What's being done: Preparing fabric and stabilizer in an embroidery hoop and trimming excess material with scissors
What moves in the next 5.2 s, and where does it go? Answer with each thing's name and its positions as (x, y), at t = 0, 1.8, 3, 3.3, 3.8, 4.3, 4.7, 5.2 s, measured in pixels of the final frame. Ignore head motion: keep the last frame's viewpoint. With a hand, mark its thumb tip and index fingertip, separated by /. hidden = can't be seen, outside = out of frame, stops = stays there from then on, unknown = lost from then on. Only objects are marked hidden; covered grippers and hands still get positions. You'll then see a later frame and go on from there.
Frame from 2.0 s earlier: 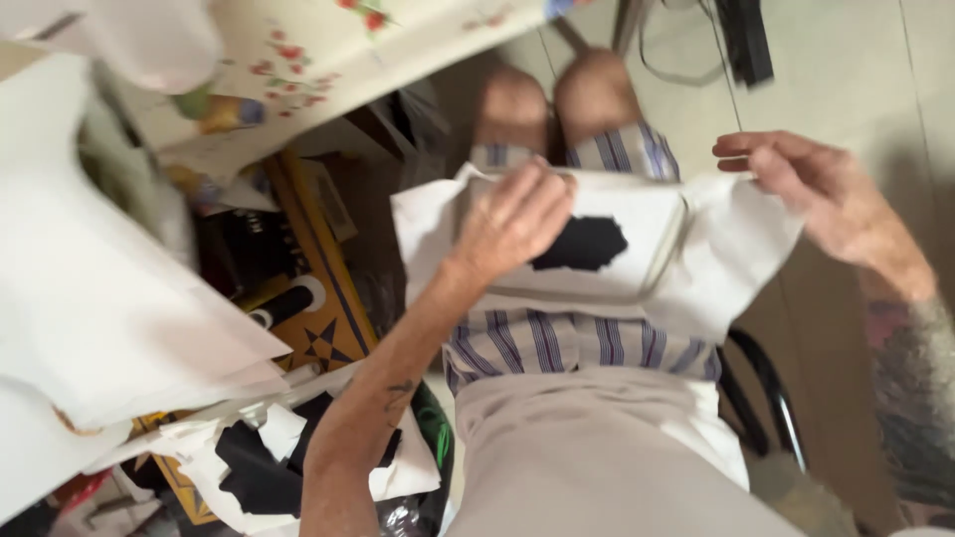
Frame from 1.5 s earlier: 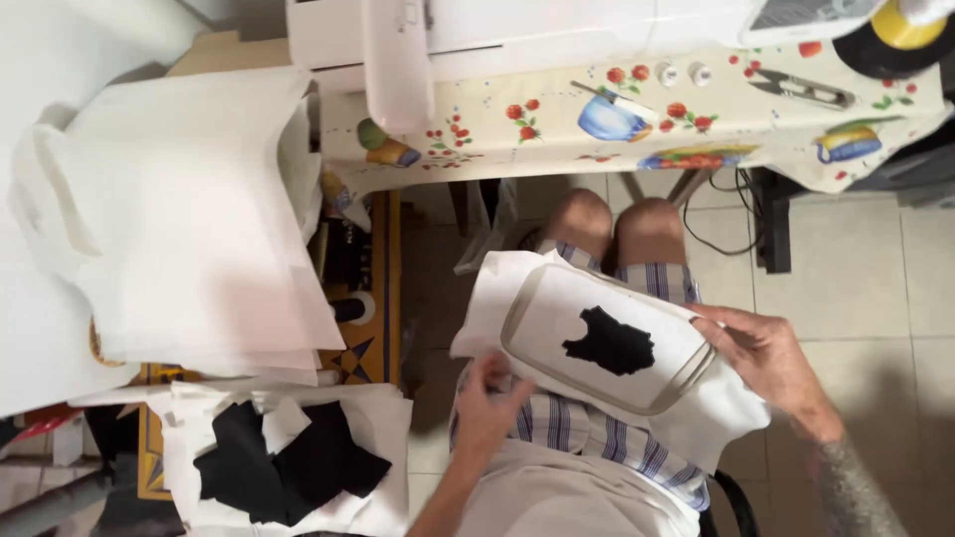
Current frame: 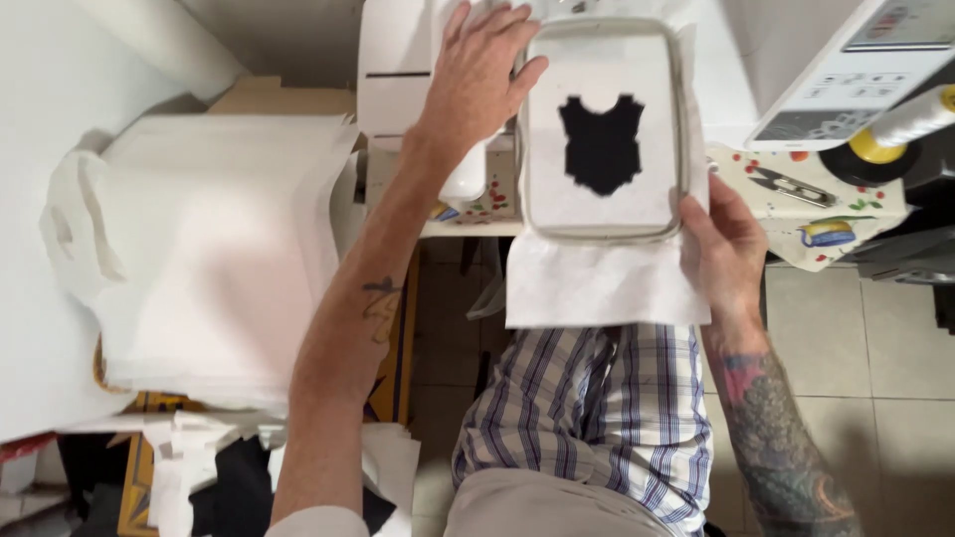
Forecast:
embroidery hoop with white stabilizer and black fabric: (601, 137) (534, 92) (514, 107) (549, 97) (561, 95) (586, 81) stops
left hand: (544, 60)/(537, 29) (489, 68)/(464, 48) (491, 68)/(446, 19) (479, 72)/(437, 27) (481, 74)/(438, 21) (502, 62)/(469, 24) (562, 67)/(551, 13) (644, 181)/(662, 128)
right hand: (689, 209)/(700, 177) (555, 178)/(512, 166) (477, 135)/(479, 87) (481, 121)/(470, 71) (480, 116)/(469, 65) (545, 136)/(536, 91) (827, 152)/(831, 129) (929, 159)/outside

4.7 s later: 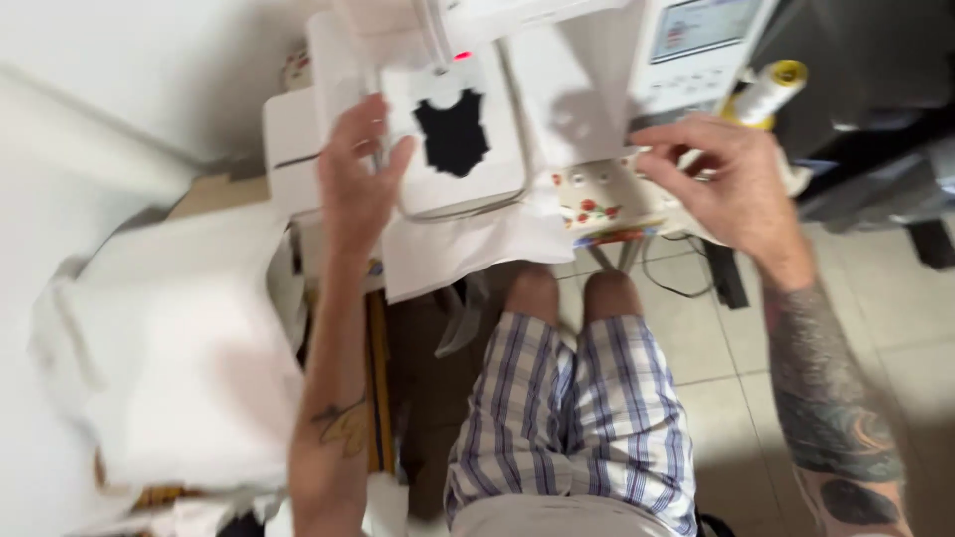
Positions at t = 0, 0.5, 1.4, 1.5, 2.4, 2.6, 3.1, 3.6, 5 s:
white thread spool with yellow base: (764, 97) (764, 97) hidden hidden (589, 60) (541, 305) (487, 257) (477, 308) (470, 387)
left hand: (408, 138)/(383, 98) (488, 220)/(487, 174) unknown
right hand: (634, 163)/(632, 142) (771, 136)/(829, 69) unknown

